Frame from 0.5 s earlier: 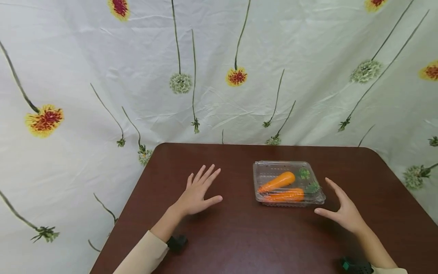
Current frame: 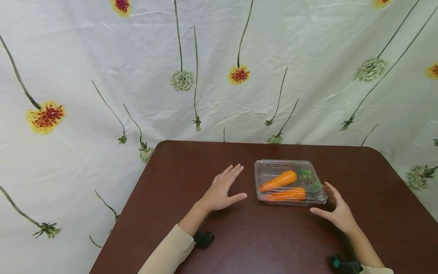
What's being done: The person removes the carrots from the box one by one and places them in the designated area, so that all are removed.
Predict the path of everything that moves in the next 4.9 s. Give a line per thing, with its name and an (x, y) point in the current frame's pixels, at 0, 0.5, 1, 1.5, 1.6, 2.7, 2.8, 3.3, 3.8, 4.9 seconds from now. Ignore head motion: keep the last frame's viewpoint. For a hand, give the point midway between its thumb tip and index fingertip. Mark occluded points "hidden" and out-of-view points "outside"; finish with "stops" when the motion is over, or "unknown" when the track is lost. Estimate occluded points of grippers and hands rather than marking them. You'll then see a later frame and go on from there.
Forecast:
clear plastic clamshell box: (289, 182) (289, 182) (289, 181) (289, 182) (289, 181) (290, 179) (291, 179) (289, 173) (288, 170) (287, 170)
left hand: (237, 179) (249, 190) (251, 195) (252, 196) (252, 196) (254, 180) (255, 174) (254, 148) (250, 146) (247, 156)
right hand: (310, 193) (302, 194) stops

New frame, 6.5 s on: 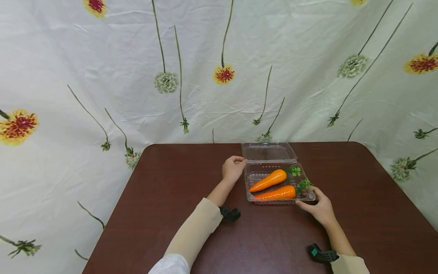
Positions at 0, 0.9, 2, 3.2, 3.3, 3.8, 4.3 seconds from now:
orange carrot with dark green leaves: (279, 193) (279, 193) (280, 193) (284, 185) (283, 183) (276, 175) (264, 168)
left hand: (237, 160) (269, 181) (272, 193) (276, 181) (276, 178) (270, 168) (255, 160)

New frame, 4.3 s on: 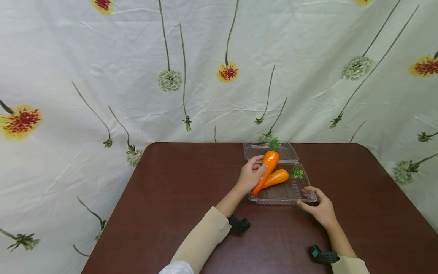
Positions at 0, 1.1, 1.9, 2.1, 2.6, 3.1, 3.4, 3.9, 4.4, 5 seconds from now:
orange carrot with dark green leaves: (266, 169) (248, 170) (229, 176) (227, 177) stops
left hand: (257, 161) (237, 161) (220, 167) (218, 169) (216, 171) (217, 171) (216, 173) (214, 172) (217, 165) (243, 165)

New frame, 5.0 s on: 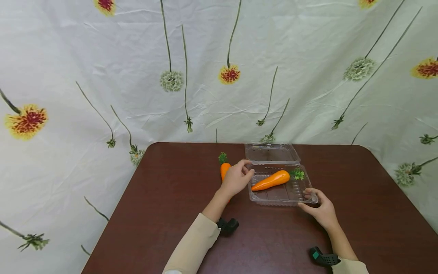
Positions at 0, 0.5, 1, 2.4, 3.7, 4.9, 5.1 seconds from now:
orange carrot with light green leaves: (274, 180) (274, 180) (274, 180) (275, 180) (276, 176) (265, 167) (260, 167)
left hand: (244, 166) (261, 172) (266, 176) (268, 179) (271, 173) (256, 161) (251, 160)

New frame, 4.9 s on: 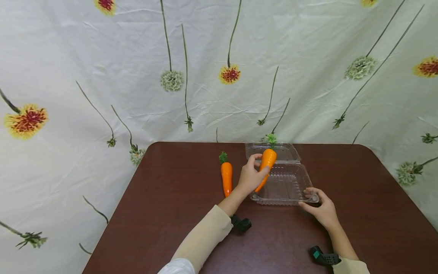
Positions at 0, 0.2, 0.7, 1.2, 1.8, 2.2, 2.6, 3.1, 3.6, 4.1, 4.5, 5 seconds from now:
orange carrot with light green leaves: (266, 167) (261, 167) (251, 166) (240, 167) (227, 166) (215, 168) (209, 171) (203, 174) (200, 177) stops
left hand: (257, 160) (252, 160) (242, 159) (231, 160) (218, 159) (206, 161) (200, 164) (193, 168) (190, 172) stops

